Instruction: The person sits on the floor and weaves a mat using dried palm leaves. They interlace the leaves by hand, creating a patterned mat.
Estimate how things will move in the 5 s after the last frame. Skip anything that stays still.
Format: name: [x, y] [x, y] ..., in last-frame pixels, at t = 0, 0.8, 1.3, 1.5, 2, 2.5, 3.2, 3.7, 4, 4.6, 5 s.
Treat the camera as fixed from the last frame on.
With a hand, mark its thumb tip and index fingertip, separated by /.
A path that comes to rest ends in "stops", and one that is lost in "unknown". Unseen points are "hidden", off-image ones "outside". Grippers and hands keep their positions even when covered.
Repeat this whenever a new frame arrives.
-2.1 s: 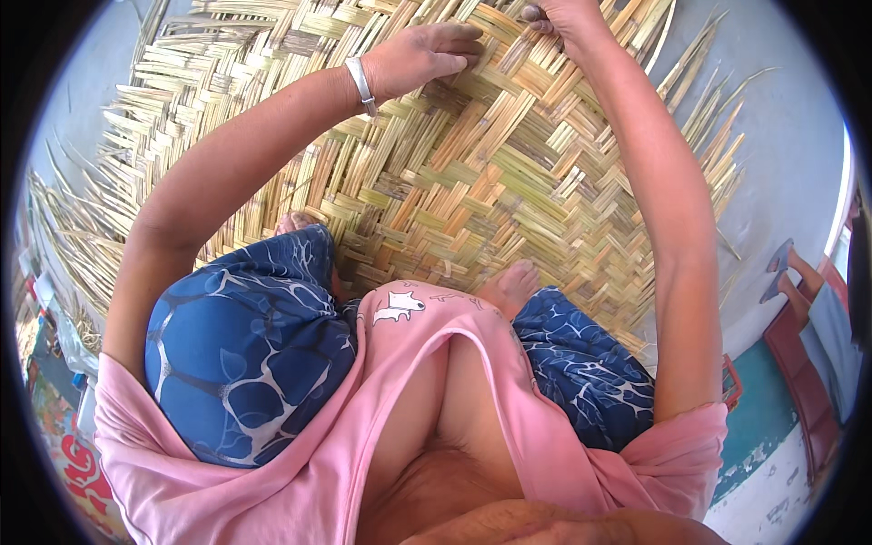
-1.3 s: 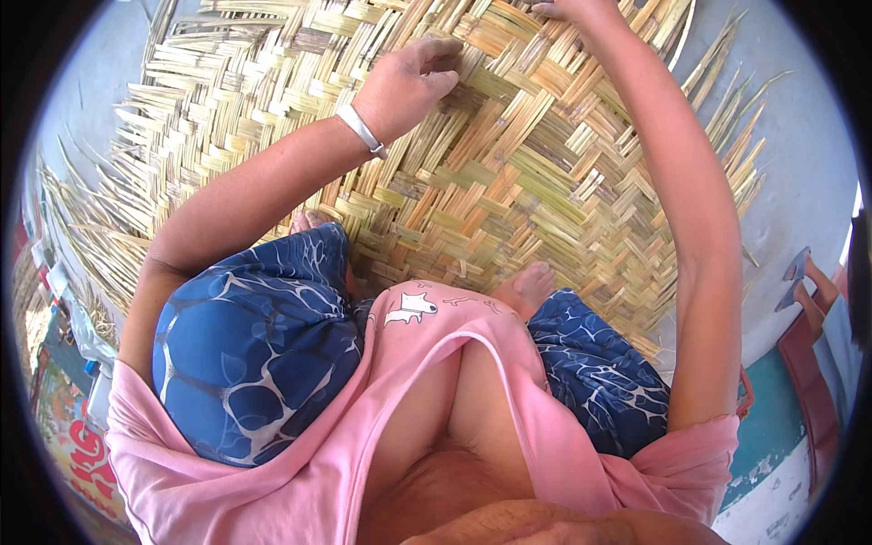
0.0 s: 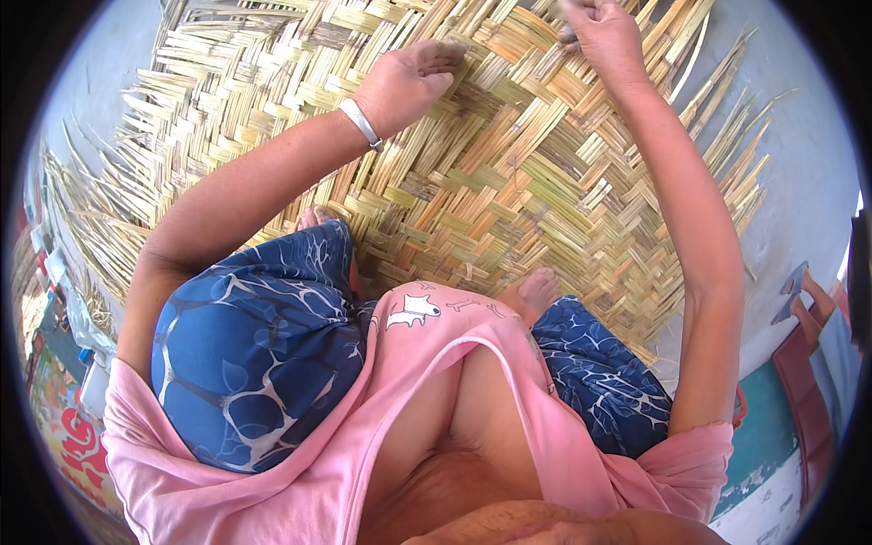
left hand: [452, 76]/[460, 52] [428, 55]/[433, 33] [431, 65]/[440, 46] [429, 62]/[439, 44] [465, 32]/[457, 30] [485, 33]/[456, 15] [497, 19]/[461, 18] outside outside outside outside
right hand: [562, 2]/[569, 4] outside outside outside outside outside outside outside outside outside outside

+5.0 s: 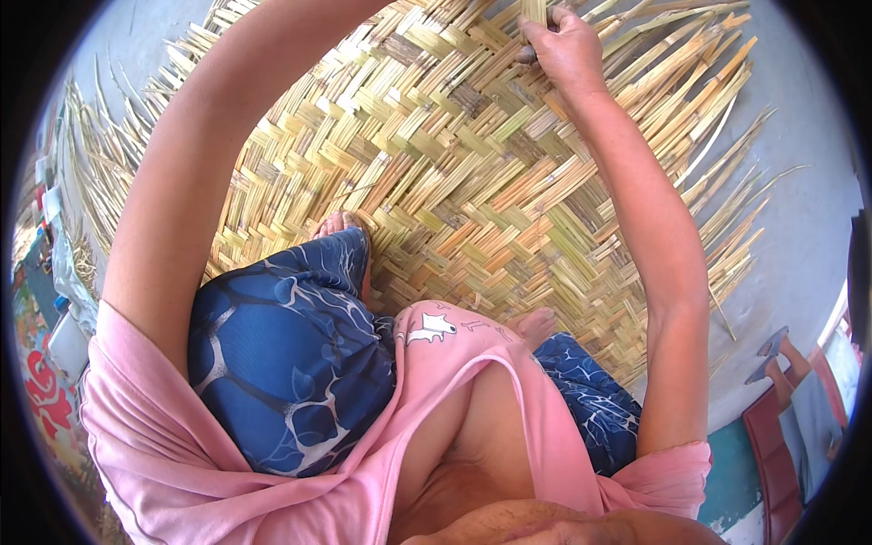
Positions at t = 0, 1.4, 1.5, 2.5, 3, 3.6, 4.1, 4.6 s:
long dried palm leaf strip: [496, 35] [496, 35] [496, 35] [496, 35] [520, 43] [509, 43] [607, 122] [650, 195]
thin tapered palm leaf piece: hidden hidden hidden hidden hidden hidden [694, 262] [714, 300]
left hand: outside [515, 9]/[504, 2] [521, 13]/[508, 3] outside outside [477, 52]/[474, 19] [495, 105]/[495, 63] [482, 105]/[484, 63]
right hand: [525, 20]/[524, 19] [544, 28]/[540, 26] [547, 30]/[544, 27] [528, 25]/[524, 21] [552, 49]/[539, 34] [541, 68]/[528, 43] [626, 189]/[625, 164] [679, 244]/[674, 239]

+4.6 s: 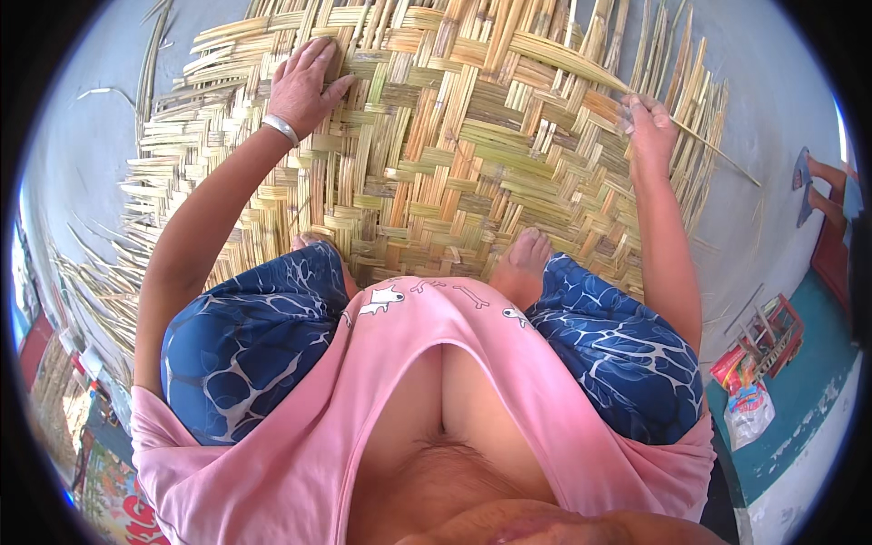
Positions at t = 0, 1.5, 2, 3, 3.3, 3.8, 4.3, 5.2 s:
long dried palm leaf strip: [572, 61] [628, 98] [669, 117] [691, 150] [689, 143] [696, 148] [612, 109] [629, 110]
thin tapered palm leaf piece: [702, 140] [760, 169] [763, 185] [784, 236] [787, 250] [792, 243] [759, 198] [804, 255]
left hand: [348, 77]/[329, 41] [608, 88]/[587, 75] [662, 115]/[640, 100] [684, 141]/[673, 134] [685, 136]/[671, 129] [689, 141]/[678, 141] [695, 150]/[686, 146] [705, 146]/[691, 141]
right hand: [633, 97]/[627, 95] [659, 107]/[653, 111] [686, 127]/[687, 124] [705, 156]/[702, 150] [702, 151]/[700, 145] [713, 156]/[711, 150] [729, 158]/[715, 147] [734, 157]/[731, 148]

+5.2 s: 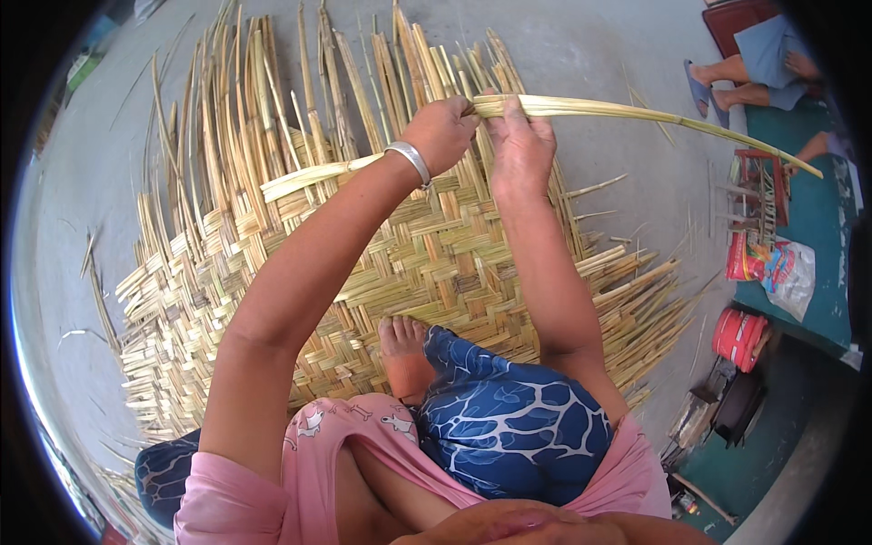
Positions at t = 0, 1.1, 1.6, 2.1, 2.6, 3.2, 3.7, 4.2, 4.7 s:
long dried palm leaf strip: [375, 159] [440, 95] [420, 117] [397, 133] [343, 103] hidden hidden hidden [329, 142]
thin tapered palm leaf piece: [668, 119] [655, 129] [591, 157] [477, 224] stops
left hand: [478, 116]/[468, 123] [451, 102]/[445, 102] [437, 91]/[423, 83] [319, 176]/[315, 155] [272, 135]/[262, 142] [261, 118]/[255, 136] [284, 143]/[275, 145] [283, 151]/[270, 149] [290, 150]/[293, 130]
right hand: [512, 98]/[505, 91] [494, 92]/[491, 89] [507, 133]/[494, 129] [374, 250]/[367, 267] [301, 102]/[313, 79] [274, 50]/[276, 48] [286, 61]/[301, 47] [314, 102]/[308, 97] [340, 178]/[330, 151]

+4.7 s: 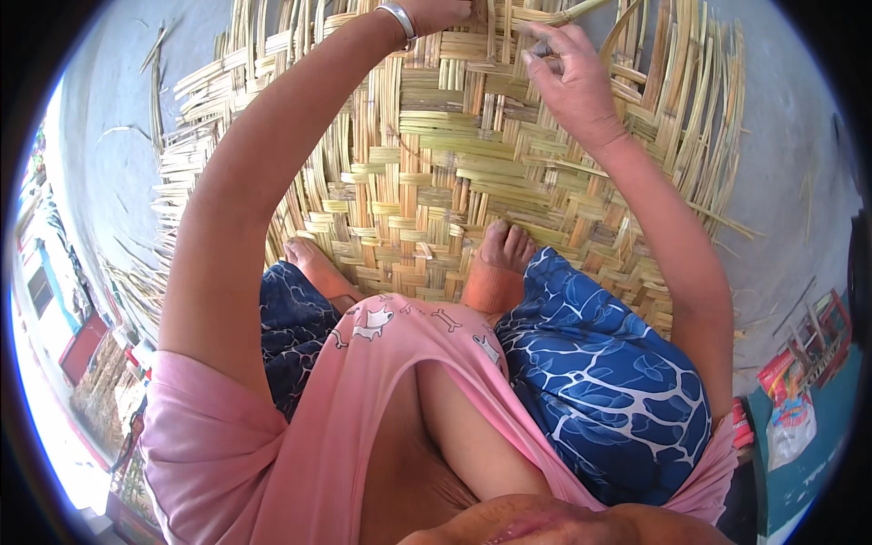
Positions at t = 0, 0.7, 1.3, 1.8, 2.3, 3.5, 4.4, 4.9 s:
long dried palm leaf strip: [525, 20] [525, 19] [541, 37] [558, 37] [593, 47] hidden [603, 49] [615, 64]
left hand: [475, 9]/outside [456, 46]/[456, 10] [451, 54]/[462, 20] [451, 37]/[459, 14] [563, 44]/[556, 28] [551, 7]/[532, 12] [572, 36]/[550, 29] [546, 68]/[555, 38]
right hand: [528, 56]/[527, 27] [557, 10]/[561, 10] [551, 40]/[574, 40] [570, 43]/[588, 38] [619, 63]/[630, 59] outside [621, 47]/[622, 38] [618, 65]/[627, 56]

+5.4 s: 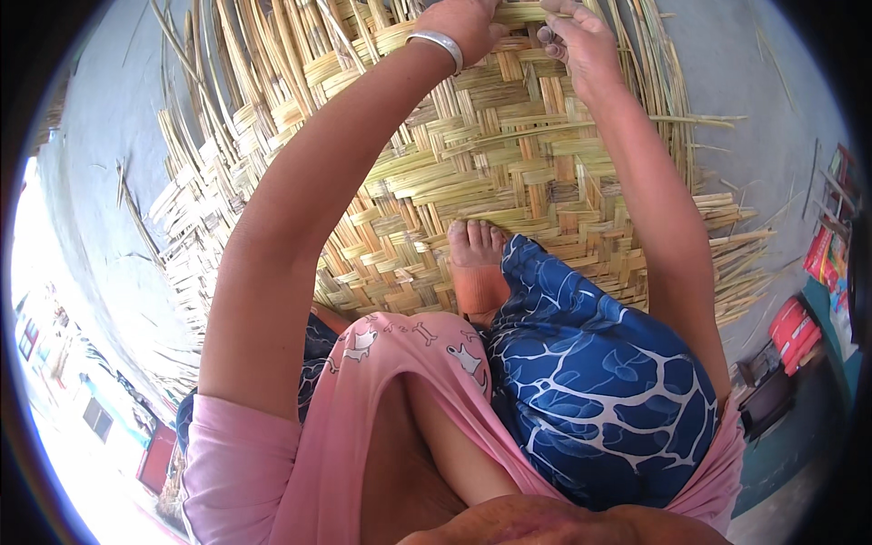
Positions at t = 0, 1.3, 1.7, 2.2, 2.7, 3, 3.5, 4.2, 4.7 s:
left hand: [501, 29]/[494, 8] outside outside outside outside outside [493, 8]/outside [518, 54]/[478, 2] [518, 55]/[480, 5]
right hand: [551, 18]/[548, 11] outside outside outside outside outside outside outside outside

